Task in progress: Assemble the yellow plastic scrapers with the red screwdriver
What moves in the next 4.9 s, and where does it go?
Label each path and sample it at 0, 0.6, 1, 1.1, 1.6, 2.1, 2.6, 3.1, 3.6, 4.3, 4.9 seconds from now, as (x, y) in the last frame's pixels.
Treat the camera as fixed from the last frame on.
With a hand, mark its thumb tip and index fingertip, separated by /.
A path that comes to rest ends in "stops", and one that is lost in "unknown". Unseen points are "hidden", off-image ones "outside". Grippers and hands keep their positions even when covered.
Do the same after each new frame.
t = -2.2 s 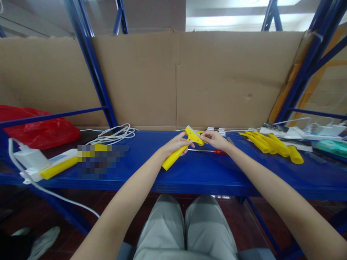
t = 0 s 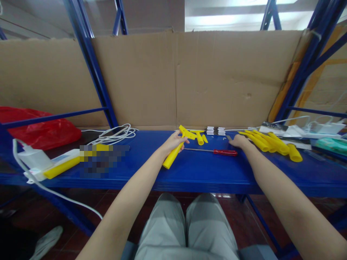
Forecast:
yellow plastic scraper: (177, 149) (175, 143) (183, 147) (184, 147) (185, 148) (186, 142) stops
small yellow clamp plate: hidden hidden hidden hidden (201, 144) (210, 134) (205, 136) stops
left hand: (187, 138)/(187, 132) (184, 132)/(183, 124) (191, 148)/(198, 144) (192, 149)/(200, 145) (194, 148)/(199, 144) (188, 144)/(191, 138) (187, 144)/(190, 138) (187, 145)/(190, 139) (187, 145)/(190, 139) (188, 145)/(190, 139) (186, 144)/(186, 139)
right hand: (228, 141)/(234, 141) (228, 141)/(233, 141) (216, 135)/(216, 135) (211, 138)/(208, 134) (206, 140)/(200, 140) (215, 136)/(212, 133) (209, 137)/(207, 137) (206, 139)/(206, 141) (203, 140)/(203, 139) (206, 140)/(204, 139) (194, 129)/(194, 138)

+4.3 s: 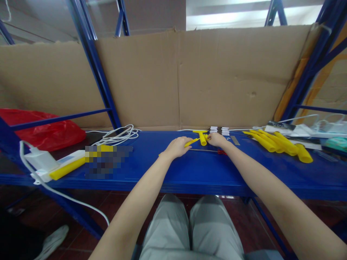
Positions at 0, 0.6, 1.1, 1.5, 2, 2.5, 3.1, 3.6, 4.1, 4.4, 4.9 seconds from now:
yellow plastic scraper: (189, 143) (190, 141) (195, 135) (199, 134) (193, 134) (196, 134) (197, 135) stops
left hand: (191, 146)/(193, 140) (189, 144)/(190, 140) (190, 146)/(193, 135) (192, 142)/(197, 132) (190, 136)/(191, 132) (197, 138)/(196, 135) (200, 139)/(197, 137) (201, 140)/(198, 137) unknown
right hand: (209, 141)/(207, 139) (197, 129)/(198, 138) (208, 128)/(209, 130) (214, 122)/(214, 127) (220, 124)/(220, 125) (220, 125)/(219, 126) (219, 127)/(219, 127) (219, 127)/(219, 127) (232, 125)/(231, 125) (262, 130)/(264, 127) (273, 142)/(276, 139)

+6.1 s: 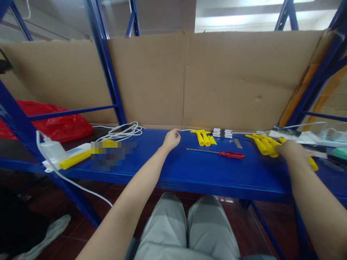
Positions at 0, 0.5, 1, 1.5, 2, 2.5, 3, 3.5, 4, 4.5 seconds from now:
yellow plastic scraper: (279, 145) (283, 137) (233, 118) (192, 129) (188, 137) (181, 148) (186, 149) (187, 142) (178, 129) (174, 143)
black and white blade cover: hidden hidden (223, 104) (182, 119) (179, 128) (191, 135) (203, 142) (202, 137) (219, 136) (223, 136)
left hand: (178, 135)/(181, 131) (179, 136)/(181, 132) (180, 136)/(183, 132) (184, 132)/(187, 132) (187, 133)/(188, 136) (189, 145)/(189, 145) (191, 152)/(195, 141) (188, 145)/(194, 132) (181, 130)/(180, 117) (180, 137)/(180, 134)
right hand: (276, 147)/(279, 143) (276, 138)/(281, 135) (235, 125)/(238, 117) (198, 136)/(196, 129) (191, 146)/(188, 139) (202, 133)/(202, 136) (202, 142)/(202, 144) (204, 136)/(204, 140) (214, 137)/(216, 141) (216, 152)/(220, 152)

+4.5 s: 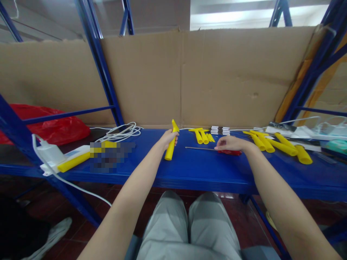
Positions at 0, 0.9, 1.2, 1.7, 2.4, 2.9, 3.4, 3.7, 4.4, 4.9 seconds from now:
red screwdriver: (218, 150) (216, 146) (216, 142) (216, 143) (216, 143) (215, 142) (214, 142) (213, 141) stops
left hand: (178, 135)/(178, 133) (180, 143)/(180, 141) (182, 143)/(182, 141) (182, 143)/(182, 142) (183, 144)/(182, 142) (183, 144)/(182, 142) (182, 144)/(181, 141) (181, 142)/(182, 141) stops
right hand: (214, 149)/(218, 149) (215, 149)/(217, 148) (214, 146)/(217, 145) (214, 146)/(217, 146) (213, 146)/(216, 146) (212, 146)/(216, 148) (211, 145)/(215, 146) (211, 143)/(214, 143) (211, 140)/(212, 139) (213, 141)/(214, 139)

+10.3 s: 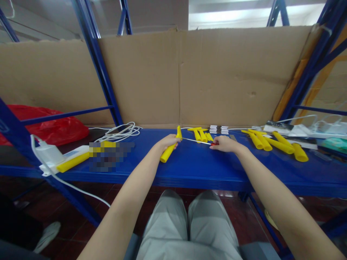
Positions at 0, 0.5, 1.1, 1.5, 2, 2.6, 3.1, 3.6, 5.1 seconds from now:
right hand: (210, 146)/(214, 147) (211, 146)/(214, 146) (211, 146)/(213, 145) (210, 147)/(215, 146) (210, 147)/(215, 148) (212, 147)/(215, 146) (212, 149)/(215, 149) (212, 150)/(213, 148) (206, 140)/(205, 137)

